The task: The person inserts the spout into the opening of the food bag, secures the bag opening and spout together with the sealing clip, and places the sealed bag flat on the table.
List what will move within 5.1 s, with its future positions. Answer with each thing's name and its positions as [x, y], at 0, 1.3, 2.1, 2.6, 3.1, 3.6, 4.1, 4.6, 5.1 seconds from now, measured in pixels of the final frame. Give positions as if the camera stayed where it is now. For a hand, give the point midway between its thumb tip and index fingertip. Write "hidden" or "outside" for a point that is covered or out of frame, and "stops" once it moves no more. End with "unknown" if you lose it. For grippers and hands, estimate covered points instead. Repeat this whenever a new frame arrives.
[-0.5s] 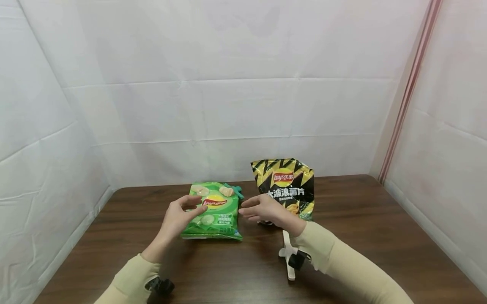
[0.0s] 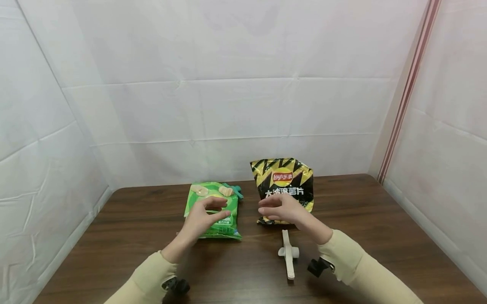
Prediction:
white sealing clip: [288, 254] [288, 254] [288, 254] [285, 251] [285, 250] [287, 246] [285, 241] [280, 237] [279, 231]
white capped spout: [292, 252] [292, 252] [292, 251] [291, 251] [292, 250] [292, 245] [290, 238] [288, 236] [287, 230]
left hand: [226, 204] [259, 222] [261, 225] [260, 225] [261, 225] [262, 223] [264, 215] stops
right hand: [254, 204] [289, 234] [286, 244] [285, 248] [286, 247] [287, 240] [285, 233] [283, 232] [282, 222]

